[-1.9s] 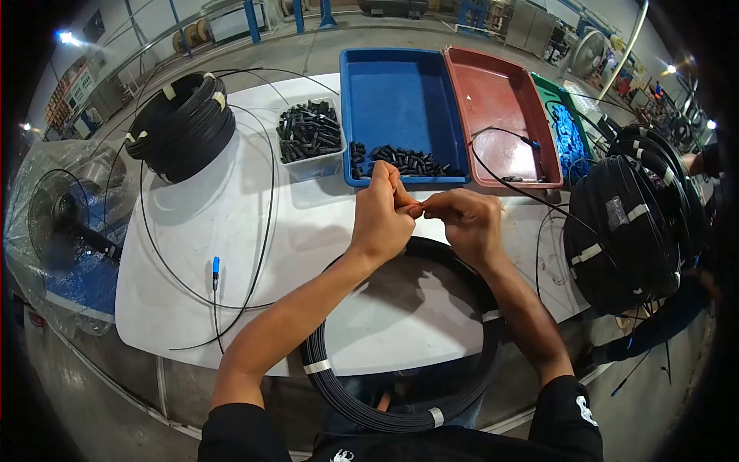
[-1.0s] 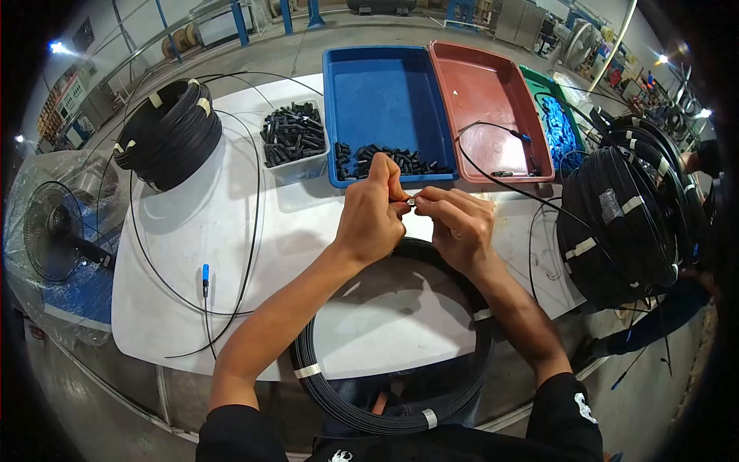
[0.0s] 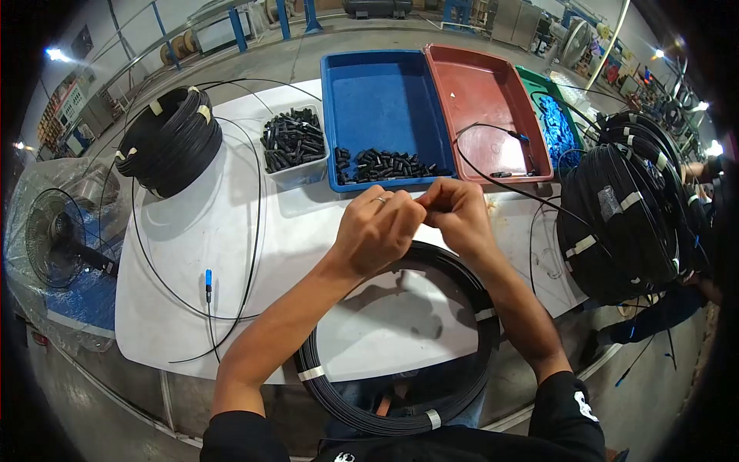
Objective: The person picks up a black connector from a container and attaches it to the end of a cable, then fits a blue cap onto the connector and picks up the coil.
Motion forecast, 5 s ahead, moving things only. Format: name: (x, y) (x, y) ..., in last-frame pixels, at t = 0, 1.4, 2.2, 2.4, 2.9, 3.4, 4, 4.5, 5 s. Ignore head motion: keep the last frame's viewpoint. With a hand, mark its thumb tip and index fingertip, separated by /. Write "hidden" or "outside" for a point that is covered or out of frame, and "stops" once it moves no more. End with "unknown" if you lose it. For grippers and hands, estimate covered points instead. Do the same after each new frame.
black connector: hidden (408, 204) (406, 202) (406, 209) (415, 216) (407, 189) (401, 202) (398, 207) (392, 206)
coiled black cable: (439, 208) (430, 209) (433, 207) (430, 215) (436, 217) (440, 200) (427, 211) (426, 218) (422, 217)
left hand: (412, 208)/(408, 222) (397, 203)/(389, 183) (391, 196)/(386, 179) (399, 215)/(388, 188) (403, 210)/(403, 204) (384, 213)/(378, 160) (388, 202)/(382, 177) (379, 193)/(378, 184) (381, 196)/(379, 186)
right hand: (413, 211)/(420, 208) (419, 207)/(422, 202) (418, 206)/(417, 194) (429, 216)/(416, 210) (425, 214)/(420, 210) (428, 198)/(427, 196) (421, 213)/(417, 207) (419, 223)/(406, 208) (413, 226)/(397, 208)

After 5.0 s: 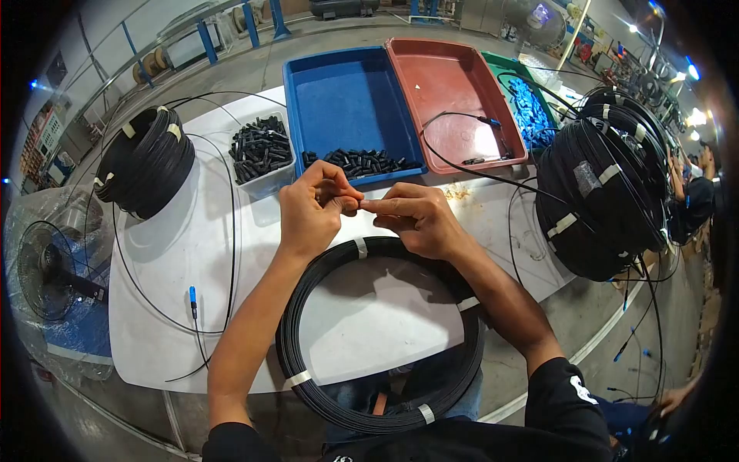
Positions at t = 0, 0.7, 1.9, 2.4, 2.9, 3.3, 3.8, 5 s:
left hand: (348, 196)/(343, 186) (449, 142)/(452, 137) (469, 157)/(481, 157) (483, 128)/(492, 128) (362, 163)/(361, 155) (331, 206)/(327, 198) (332, 213)/(331, 207) (340, 222)/(339, 215)
right hand: (382, 222)/(364, 207) (357, 233)/(347, 218) (356, 226)/(350, 211) (362, 223)/(356, 208) (378, 220)/(371, 206) (379, 210)/(387, 190) (375, 219)/(381, 200) (377, 218)/(371, 212)

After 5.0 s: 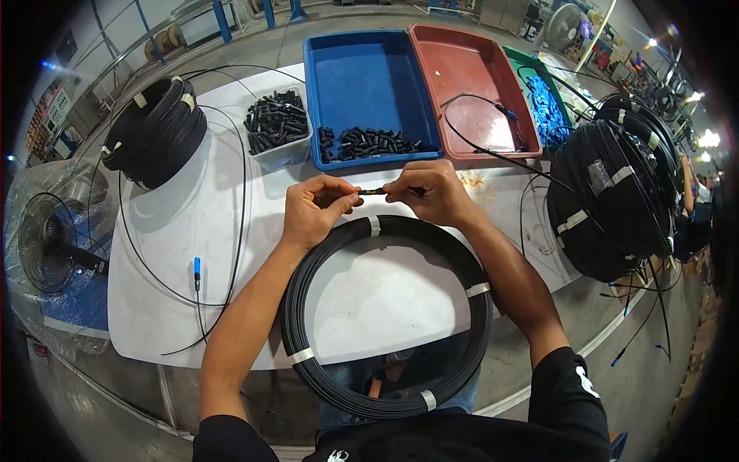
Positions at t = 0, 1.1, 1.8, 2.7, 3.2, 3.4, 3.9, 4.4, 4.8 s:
black connector: (372, 192) (372, 189) (372, 190) (378, 186) (378, 200) (378, 207) (406, 173) (391, 172) hidden
coiled black cable: (404, 191) (401, 187) (400, 190) (406, 187) (400, 196) (396, 202) (421, 173) (412, 176) (414, 180)
left hand: (354, 198)/(354, 191) (351, 193)/(348, 187) (352, 195)/(347, 188) (322, 162)/(320, 157) (467, 136)/(471, 138) (468, 137)/(474, 140) (404, 175)/(417, 162) (383, 169)/(385, 160) (391, 173)/(398, 169)
right hand: (393, 196)/(387, 190) (390, 195)/(388, 185) (389, 196)/(388, 187) (391, 195)/(395, 185) (392, 206)/(393, 196) (392, 211)/(394, 200) (398, 179)/(404, 172) (396, 183)/(410, 182) (398, 181)/(406, 184)

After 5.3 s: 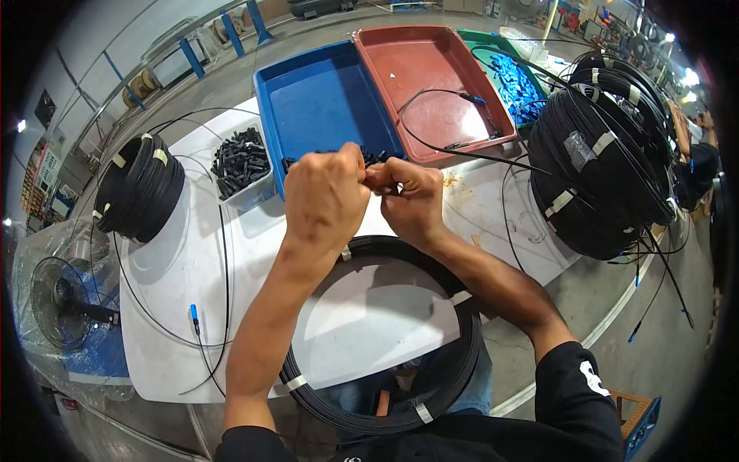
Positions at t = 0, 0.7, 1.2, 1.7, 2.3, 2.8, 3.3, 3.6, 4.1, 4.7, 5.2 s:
black connector: hidden hidden hidden (344, 205) (346, 208) (337, 216) (342, 213) (337, 224) (336, 219) (335, 215) (330, 223)
coiled black cable: (390, 187) (375, 199) (372, 196) (364, 206) (368, 205) (358, 216) (370, 211) (355, 220) (366, 215) (361, 213) (359, 220)
left hand: (349, 167)/(348, 169) (339, 190)/(351, 174) (329, 172)/(330, 159) (331, 200)/(329, 182) (329, 203)/(328, 198) (330, 208)/(324, 192) (332, 210)/(322, 196) (336, 227)/(324, 211) (320, 215)/(313, 203) (324, 214)/(315, 203) (308, 223)/(314, 217)
right hand: (384, 181)/(372, 180) (363, 197)/(356, 194) (373, 199)/(359, 192) (360, 209)/(353, 206) (344, 209)/(355, 205) (356, 218)/(351, 218) (358, 210)/(351, 206) (358, 227)/(349, 219) (350, 214)/(347, 212) (344, 217)/(348, 207) (351, 228)/(348, 221)

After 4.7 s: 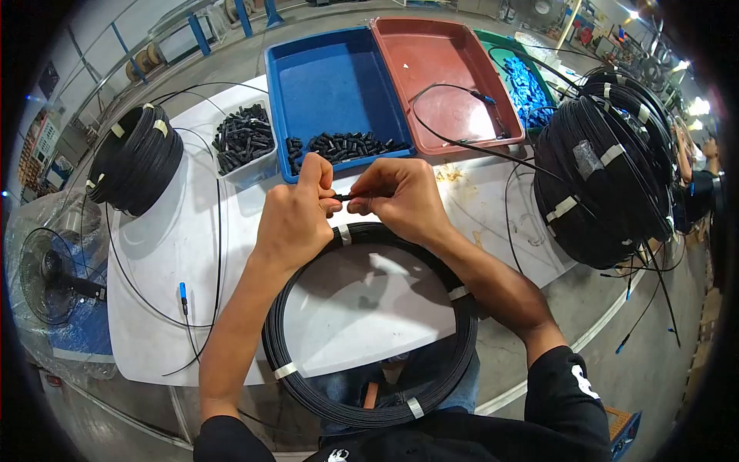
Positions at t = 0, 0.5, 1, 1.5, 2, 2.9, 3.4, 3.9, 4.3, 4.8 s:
black connector: (341, 198) (335, 206) (338, 208) (310, 200) (325, 209) (331, 208) (335, 210) (337, 212) (328, 210) (327, 212)
coiled black cable: (367, 198) (364, 205) (367, 207) (360, 200) (354, 204) (355, 208) (360, 209) (361, 213) (354, 212) (353, 214)
left hand: (329, 196)/(322, 183) (311, 204)/(319, 198) (326, 207)/(325, 201) (294, 195)/(298, 187) (312, 208)/(315, 201) (322, 211)/(323, 204) (322, 212)/(324, 203) (320, 213)/(328, 207) (314, 205)/(321, 206) (307, 208)/(322, 206)
right hand: (349, 201)/(354, 190) (356, 213)/(353, 205) (360, 208)/(357, 202) (354, 212)/(349, 201) (357, 209)/(348, 201) (357, 212)/(346, 202) (354, 214)/(348, 204) (353, 214)/(348, 207) (343, 216)/(344, 207) (341, 221)/(343, 210)

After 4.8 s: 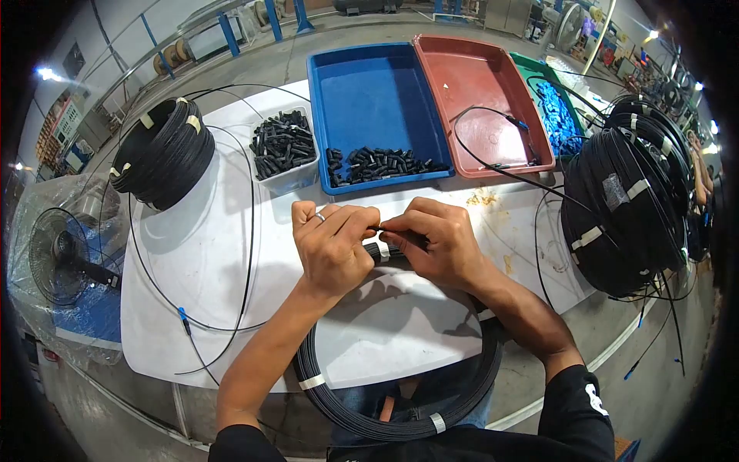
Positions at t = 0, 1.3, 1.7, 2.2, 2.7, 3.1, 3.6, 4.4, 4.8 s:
black connector: (374, 229) (378, 232) (378, 232) (379, 236) (377, 224) (384, 224) (390, 229) (387, 227) (398, 244)
coiled black cable: (400, 233) (416, 234) (412, 239) (405, 240) (416, 224) (411, 229) (419, 227) (411, 231) (417, 243)
left hand: (353, 223)/(371, 223) (350, 227)/(372, 228) (365, 224)/(369, 214) (376, 242)/(373, 228) (364, 227)/(369, 207) (372, 231)/(368, 209) (369, 227)/(373, 215) (380, 234)/(382, 221) (386, 249)/(392, 239)
right hand: (387, 239)/(391, 228) (396, 240)/(395, 234) (399, 243)/(400, 238) (409, 243)/(397, 240) (408, 229)/(401, 223) (407, 232)/(405, 229) (399, 242)/(406, 224) (408, 229)/(402, 228) (405, 245)/(409, 237)

